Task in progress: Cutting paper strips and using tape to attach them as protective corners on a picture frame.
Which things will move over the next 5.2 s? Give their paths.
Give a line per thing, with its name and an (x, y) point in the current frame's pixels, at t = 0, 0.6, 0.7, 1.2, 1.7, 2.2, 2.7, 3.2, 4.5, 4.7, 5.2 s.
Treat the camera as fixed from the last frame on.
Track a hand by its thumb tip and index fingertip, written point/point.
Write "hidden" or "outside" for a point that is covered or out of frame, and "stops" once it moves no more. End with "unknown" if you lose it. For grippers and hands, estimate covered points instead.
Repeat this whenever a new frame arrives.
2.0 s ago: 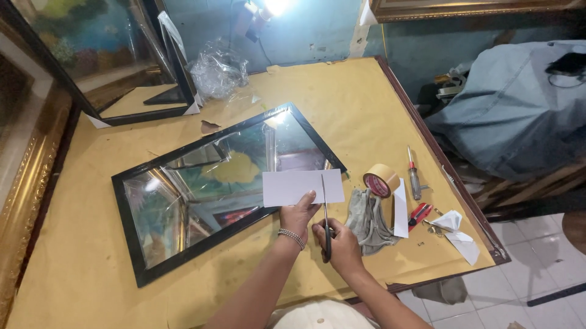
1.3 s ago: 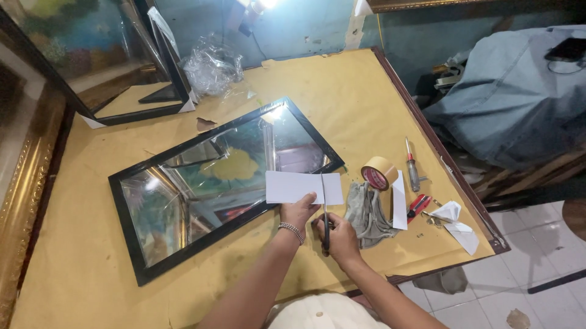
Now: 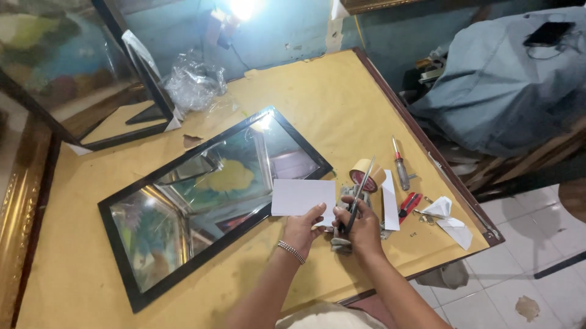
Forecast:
black-handled scissors: (355, 201) (461, 166) (461, 167) (408, 139) (368, 142) (370, 147) stops
white paper sheet: (303, 198) (417, 150) (417, 150) (411, 149) stops
black-framed mirror: (213, 203) (213, 203) (213, 203) (213, 203) (213, 203) (213, 203) (221, 194) (226, 196) (160, 182) (156, 189) (130, 189)
left hand: (328, 205)/(322, 209) (365, 187)/(362, 184) (369, 185)/(365, 184) (369, 180)/(366, 179) (335, 189)/(334, 186) (271, 185)/(268, 180) (214, 154)/(214, 140) (209, 144)/(212, 133) (130, 144)/(142, 142) (137, 162)/(148, 151) (273, 130)/(258, 126)
right hand: (335, 209)/(343, 199) (444, 165)/(450, 164) (445, 163)/(451, 163) (403, 155)/(410, 147) (385, 146)/(383, 146) (340, 124)/(339, 123) (287, 143)/(292, 127) (293, 133)/(299, 125) (277, 157)/(274, 154) (274, 158)/(273, 144) (289, 138)/(286, 109)

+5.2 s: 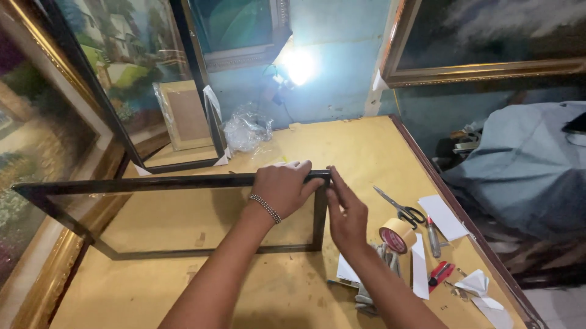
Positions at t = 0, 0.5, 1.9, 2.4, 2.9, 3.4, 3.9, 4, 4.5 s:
black-framed mirror: (188, 215) (199, 214) (190, 217) (188, 218) (189, 216) (187, 218) (189, 215) (188, 214) (197, 213)
small white paper strip: (347, 269) (347, 269) (329, 187) (324, 184) (324, 181) (321, 181) stops
left hand: (319, 182)/(305, 176) (336, 183)/(308, 187) (316, 169)/(319, 175) (316, 187)/(317, 177) (321, 187)/(317, 178) (319, 187)/(314, 179) (320, 189)/(313, 178) (317, 189)/(315, 181) (322, 187)/(330, 176)
right hand: (331, 191)/(332, 166) (341, 240)/(341, 230) (331, 194)/(336, 188) (328, 193)/(334, 187) (328, 191)/(337, 185) (310, 216)/(334, 185) (307, 219)/(329, 190) (314, 214)/(333, 187) (324, 194)/(339, 185)

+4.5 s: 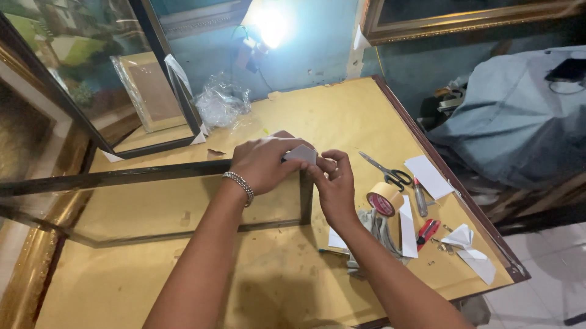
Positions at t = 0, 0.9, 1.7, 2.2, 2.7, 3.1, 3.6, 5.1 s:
black-framed mirror: (165, 201) (176, 211) (164, 207) (165, 215) (152, 231) (158, 264) (161, 293) (159, 299)
small white paper strip: (301, 155) (303, 149) (302, 148) (306, 164) (312, 190) (318, 234) (325, 283) (324, 293)
metal stapler with blue tip: (334, 250) (336, 253) (354, 205) (339, 193) (352, 179) (358, 219) (338, 280) (327, 307)
left hand: (304, 160)/(312, 148) (298, 155)/(295, 144) (295, 154)/(294, 146) (299, 170)/(298, 161) (304, 198)/(301, 186) (314, 245)/(310, 234) (316, 286)/(316, 278) (314, 302)/(309, 287)
right hand: (307, 167)/(323, 156) (345, 256)/(346, 252) (364, 211)/(358, 217) (346, 197)/(343, 185) (343, 170)/(347, 166) (349, 186)/(349, 204) (339, 283)/(320, 246) (325, 292)/(320, 277)

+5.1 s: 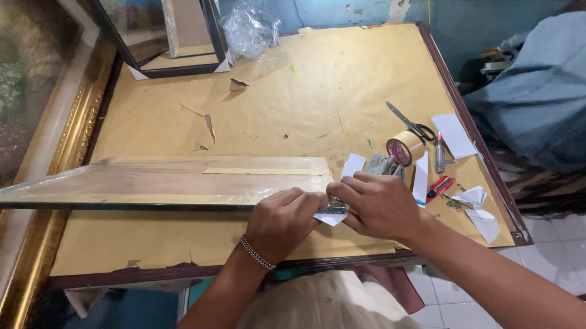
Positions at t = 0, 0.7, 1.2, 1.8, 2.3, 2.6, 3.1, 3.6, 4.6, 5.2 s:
black-framed mirror: (183, 184) (171, 143) (181, 118) (184, 111) (185, 116) (193, 114) (201, 109) (197, 114) (187, 122) (158, 153)
small white paper strip: (331, 215) (326, 139) (332, 108) (332, 102) (332, 96) (331, 97) (330, 101) (330, 116) (321, 129) (306, 186)
metal stapler with blue tip: (341, 201) (362, 141) (373, 103) (375, 84) (375, 96) (372, 98) (357, 116) (349, 120) (364, 110) (319, 166)
left hand: (323, 215)/(322, 198) (325, 143)/(318, 128) (327, 109)/(316, 102) (326, 99)/(322, 94) (330, 96)/(321, 90) (330, 102)/(324, 95) (329, 106)/(327, 96) (323, 114)/(321, 96) (306, 127)/(308, 118) (291, 191)/(292, 176)
right hand: (335, 206)/(332, 192) (334, 148)/(339, 136) (340, 117)/(342, 86) (345, 101)/(342, 94) (341, 93)/(344, 95) (342, 87)/(349, 74) (335, 105)/(333, 86) (330, 115)/(333, 102) (355, 99)/(344, 100) (307, 206)/(300, 155)

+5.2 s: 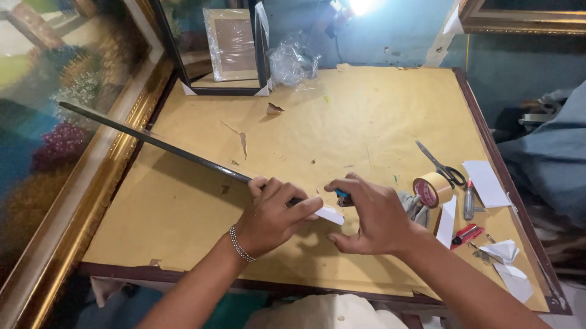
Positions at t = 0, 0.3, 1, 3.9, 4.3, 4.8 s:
black-framed mirror: (203, 166) (204, 183) (196, 188) (234, 27) (246, 45) (236, 17)
small white paper strip: (331, 215) (320, 240) (310, 248) hidden (317, 136) (307, 121)
metal stapler with blue tip: (345, 197) (326, 228) (316, 240) hidden (351, 78) (376, 123)
left hand: (316, 217)/(318, 203) (309, 244)/(309, 230) (301, 254)/(296, 232) outside outside outside
right hand: (330, 234)/(329, 185) (318, 251)/(308, 215) (309, 255)/(304, 230) (349, 91)/(355, 83) (336, 68)/(335, 70) (358, 124)/(361, 122)

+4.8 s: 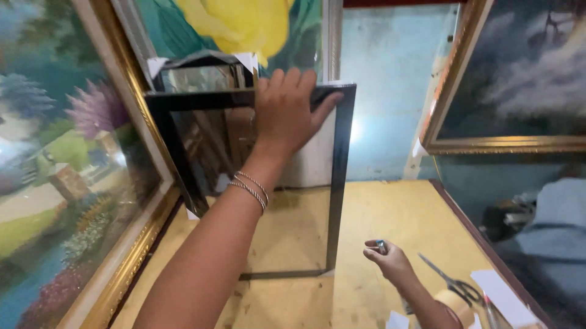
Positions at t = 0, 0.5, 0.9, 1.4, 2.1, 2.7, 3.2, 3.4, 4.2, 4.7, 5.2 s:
black-framed mirror: (261, 187) (291, 191) (290, 189) (269, 181) (269, 222) (273, 206) (267, 200) (262, 198) (238, 213) (229, 257) outside
small white paper strip: (328, 273) (338, 263) (337, 263) (334, 272) hidden hidden hidden hidden hidden hidden hidden
small white paper strip: (398, 321) (398, 321) outside (378, 214) (367, 111) (348, 110) (348, 105) (344, 102) (356, 112) (358, 150) outside
metal stapler with blue tip: (382, 248) (412, 316) (408, 314) (415, 229) (376, 182) (384, 142) (387, 151) (349, 159) (377, 168) (393, 234) outside
left hand: (341, 95)/(310, 91) (384, 159)/(359, 155) (378, 146)/(355, 142) (343, 80)/(314, 80) (353, 75)/(344, 101) (351, 119)/(343, 112) (345, 112)/(342, 100) (344, 110)/(340, 101) (345, 120)/(352, 109) (346, 160)/(345, 163) outside
right hand: (366, 250)/(367, 246) outside/(403, 307) outside/(405, 310) (394, 215)/(397, 217) (384, 143)/(382, 127) (367, 120)/(370, 128) (373, 136)/(377, 126) (350, 156)/(359, 117) (356, 131)/(374, 119) (393, 186)/(386, 173) outside

